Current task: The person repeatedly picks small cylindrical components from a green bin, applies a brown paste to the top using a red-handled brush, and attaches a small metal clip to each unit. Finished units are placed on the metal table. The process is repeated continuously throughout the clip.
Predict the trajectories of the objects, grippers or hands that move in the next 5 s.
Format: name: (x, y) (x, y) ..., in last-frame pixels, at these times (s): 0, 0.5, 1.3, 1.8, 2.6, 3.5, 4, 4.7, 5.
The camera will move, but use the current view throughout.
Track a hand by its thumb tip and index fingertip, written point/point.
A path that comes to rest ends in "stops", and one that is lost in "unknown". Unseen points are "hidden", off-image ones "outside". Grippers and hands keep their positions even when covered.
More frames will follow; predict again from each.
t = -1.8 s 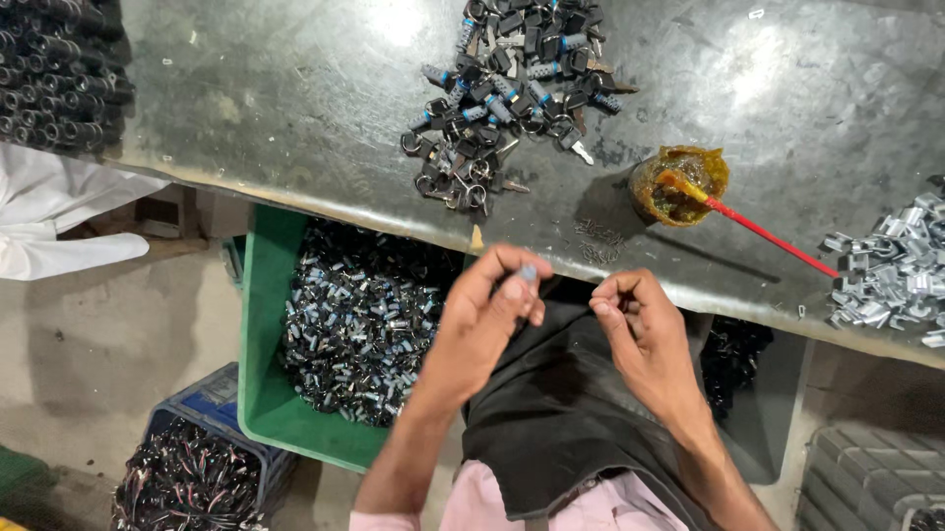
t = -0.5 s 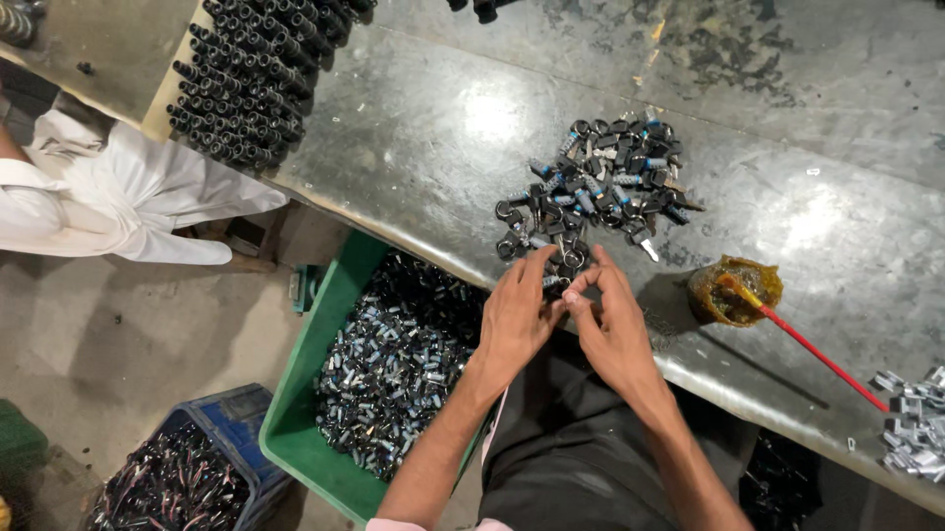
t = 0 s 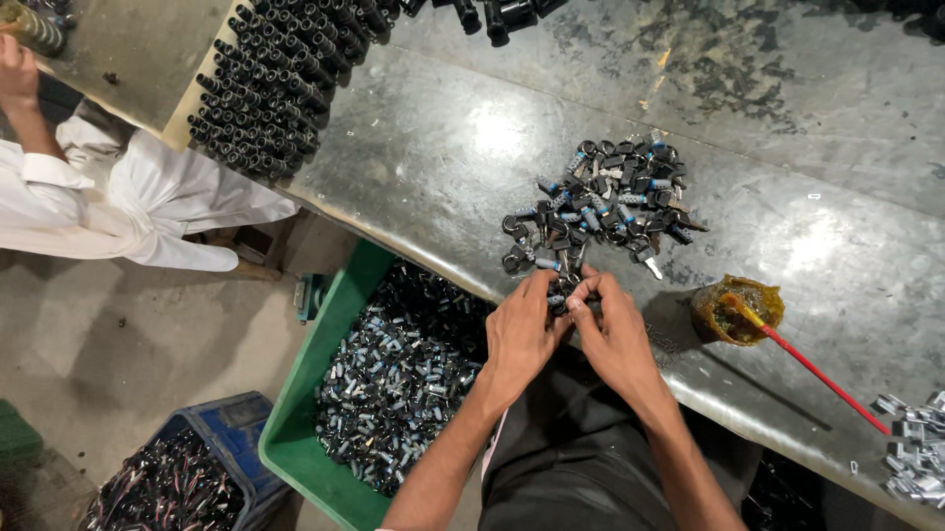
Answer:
bunch of keys and lock cylinders: (563, 296) (597, 322) (620, 338) (618, 332) (554, 419) (588, 371) (586, 422) (593, 407) (580, 388)
lock cylinder with black key: hidden hidden (545, 238) (589, 365) (524, 422) (526, 324) hidden hidden hidden
lock cylinder with black key: hidden hidden hidden hidden hidden hidden (532, 317) (519, 310) (528, 362)
left hand: (573, 312)/(554, 274) (591, 340)/(592, 296) (555, 236)/(547, 221) (603, 365)/(595, 343) (542, 422)/(527, 401) (545, 333)/(541, 305) (539, 320)/(532, 302) (522, 295)/(518, 293) (548, 349)/(544, 337)
right hand: (577, 302)/(583, 295) (616, 294)/(611, 295) (631, 356)/(632, 356) (639, 334)/(630, 339) (574, 399)/(571, 401) (611, 348)/(602, 347) (606, 390)/(595, 387) (615, 380)/(604, 379) (609, 363)/(598, 360)

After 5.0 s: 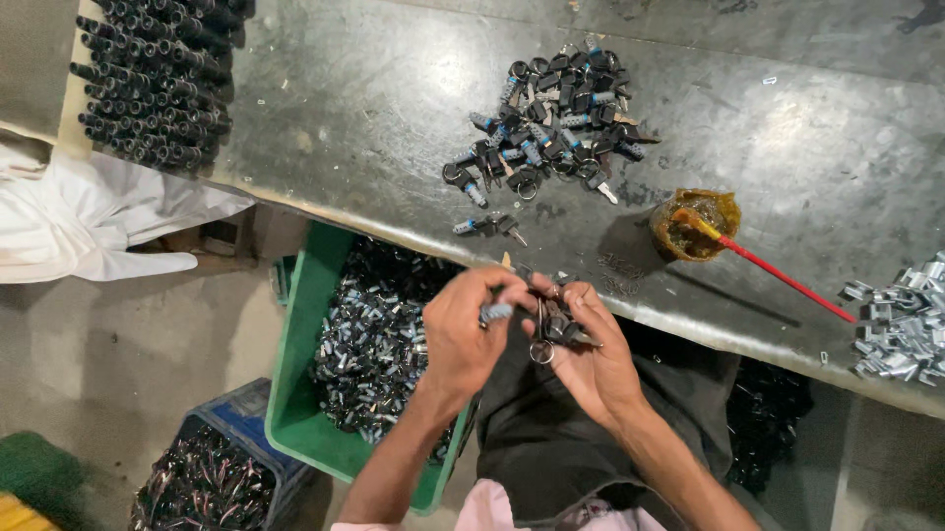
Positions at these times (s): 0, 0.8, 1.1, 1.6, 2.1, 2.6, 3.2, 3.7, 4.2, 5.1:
red-handled brush: (765, 265) (765, 265) (765, 265) (765, 265) (765, 265) (765, 265) (823, 311) (756, 286) stops
lock cylinder with black key: (498, 311) (511, 299) (501, 294) (600, 309) (598, 323) (596, 307) (626, 268) (469, 313) hidden hidden
lock cylinder with black key: (474, 226) (474, 226) (474, 226) (474, 226) (474, 226) (474, 226) (474, 226) (474, 226) (471, 229) (547, 302)
left hand: (516, 294)/(509, 283) (525, 314)/(521, 295) (497, 297)/(520, 292) (601, 320)/(603, 297) (596, 331)/(582, 317) (606, 313)/(584, 298) (636, 275)/(623, 257) (465, 328)/(457, 315) (473, 243)/(456, 231) (573, 309)/(568, 307)
right hand: (580, 296)/(569, 295) (909, 229)/(926, 218) unknown

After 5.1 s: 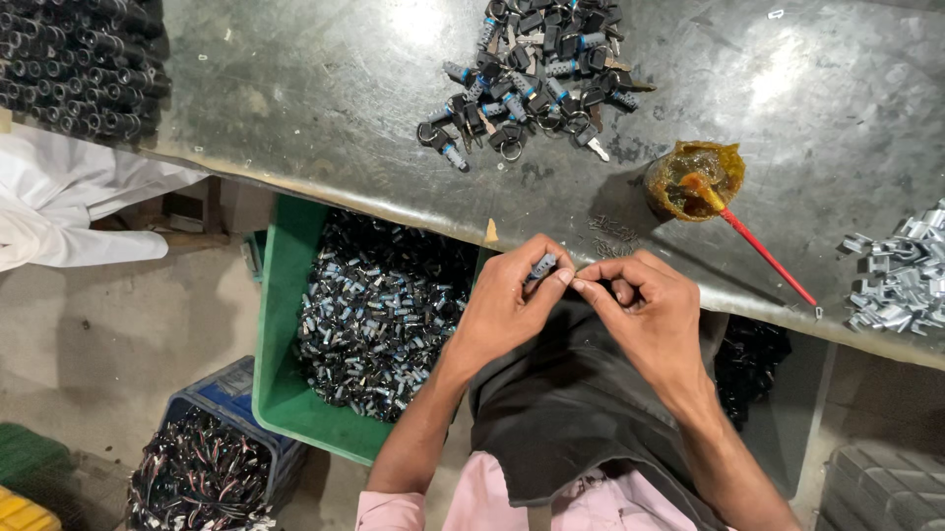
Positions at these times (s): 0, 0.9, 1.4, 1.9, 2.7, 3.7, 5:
red-handled brush: (753, 242) (753, 242) (753, 242) (753, 242) (832, 253) (752, 247) (752, 247)
lock cylinder with black key: (540, 270) (552, 226) (553, 284) (571, 291) (636, 223) hidden hidden
lock cylinder with black key: (449, 150) (449, 150) (449, 150) (449, 150) (449, 150) (454, 155) (583, 299)
left hand: (565, 274)/(560, 272) (559, 229)/(551, 219) (539, 273)/(563, 268) (553, 284)/(575, 282) (613, 223)/(630, 218) (450, 170)/(458, 144) (570, 309)/(586, 295)
right hand: (583, 287)/(591, 271) (588, 257)/(598, 251) (582, 295)/(594, 285) (594, 302)/(604, 292) (829, 250)/(831, 242) (566, 270)/(566, 234) (600, 313)/(616, 300)

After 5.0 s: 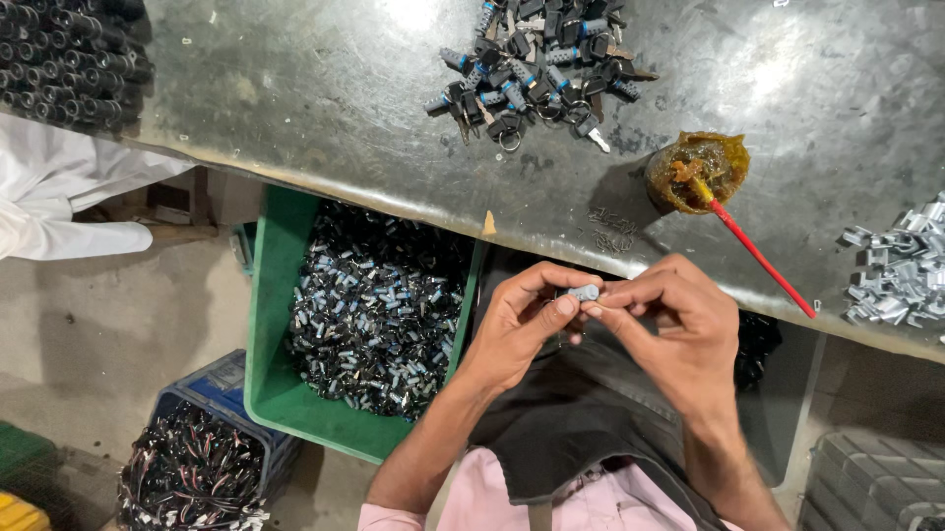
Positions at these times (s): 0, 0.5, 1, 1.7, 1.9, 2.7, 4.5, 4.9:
red-handled brush: (750, 245) (780, 247) (822, 272) (784, 254) stops
lock cylinder with black key: (582, 294) (591, 263) (628, 228) hidden hidden hidden hidden hidden
left hand: (568, 303)/(584, 289) (570, 271)/(578, 256) (604, 228)/(622, 224) (616, 102)/(640, 81) (586, 123)/(598, 111) (557, 284)/(567, 267) (558, 91)/(550, 79) (546, 182)/(540, 171)
right hand: (598, 306)/(614, 294) (797, 255)/(792, 235) (820, 269)/(810, 265) (630, 299)/(626, 278) (584, 284)/(588, 254) (611, 295)/(618, 285) outside (674, 305)/(655, 311)

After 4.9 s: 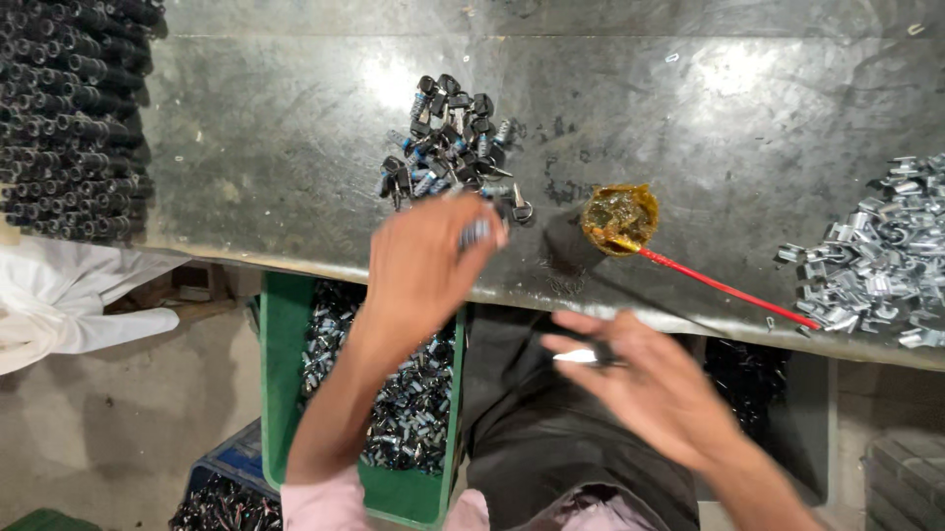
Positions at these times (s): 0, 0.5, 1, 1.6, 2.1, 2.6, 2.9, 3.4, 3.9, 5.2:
bunch of keys and lock cylinders: (598, 354) (528, 375) (535, 342) (524, 367) (530, 373) (532, 377) (532, 378) (531, 379) (532, 377) (593, 400)
lock cylinder with black key: hidden hidden hidden hidden (467, 139) (561, 171) stops
lock cylinder with black key: hidden hidden hidden hidden hidden (436, 141) (437, 151) (468, 214) hidden hidden
left hand: (495, 238)/(489, 229) (446, 110)/(462, 74) (449, 136)/(455, 121) (438, 95)/(448, 74) (488, 142)/(476, 125) (436, 145)/(434, 128) (457, 153)/(456, 139) (474, 225)/(465, 209) (437, 220)/(428, 199) (392, 191)/(376, 175)
right hand: (638, 336)/(622, 343) (542, 342)/(531, 355) (557, 313)/(542, 323) (531, 323)/(521, 334) (534, 332)/(525, 343) (534, 334)/(524, 348) (534, 336)/(527, 350) (532, 340)/(527, 353) (534, 338)/(528, 351) (608, 369)/(602, 376)

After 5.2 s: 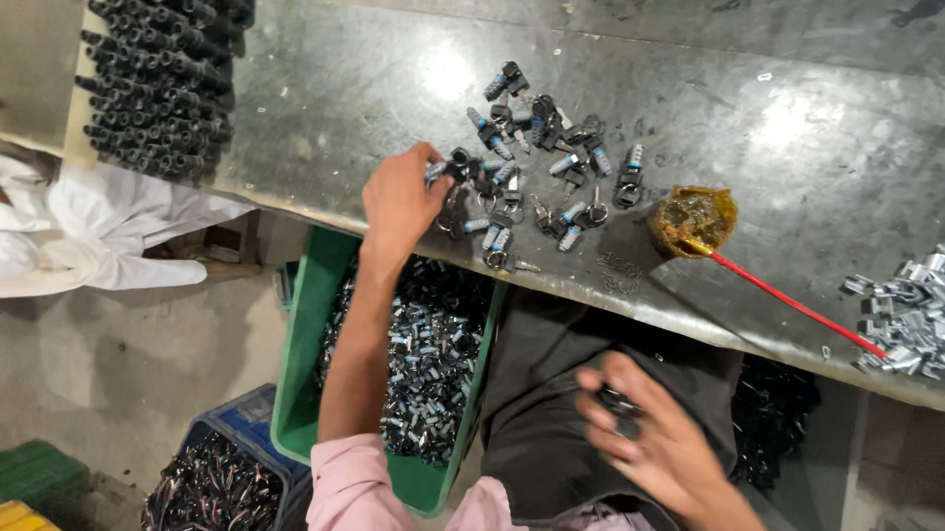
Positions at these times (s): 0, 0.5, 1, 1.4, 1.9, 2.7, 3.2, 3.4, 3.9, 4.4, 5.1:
red-handled brush: (783, 296) (783, 296) (783, 296) (783, 296) (783, 296) (783, 296) (825, 319) (832, 272) (792, 270) stops
lock cylinder with black key: (440, 171) (439, 254) (503, 277) (599, 331) (605, 338) (613, 338) (638, 266) (632, 281) hidden hidden hidden
lock cylinder with black key: (573, 233) (573, 233) (573, 233) (573, 233) (573, 233) (573, 233) (573, 233) (573, 233) (573, 233) (512, 243) (606, 329)
left hand: (450, 174)/(437, 157) (475, 269)/(430, 250) (507, 282)/(517, 255) (586, 338)/(598, 328) (591, 340)/(608, 331) (594, 342)/(613, 327) (618, 268)/(634, 265) (601, 287)/(626, 278) (530, 284)/(514, 271) (496, 229)/(514, 233) (597, 335)/(615, 323)
right hand: (641, 380)/(633, 387) outside unknown

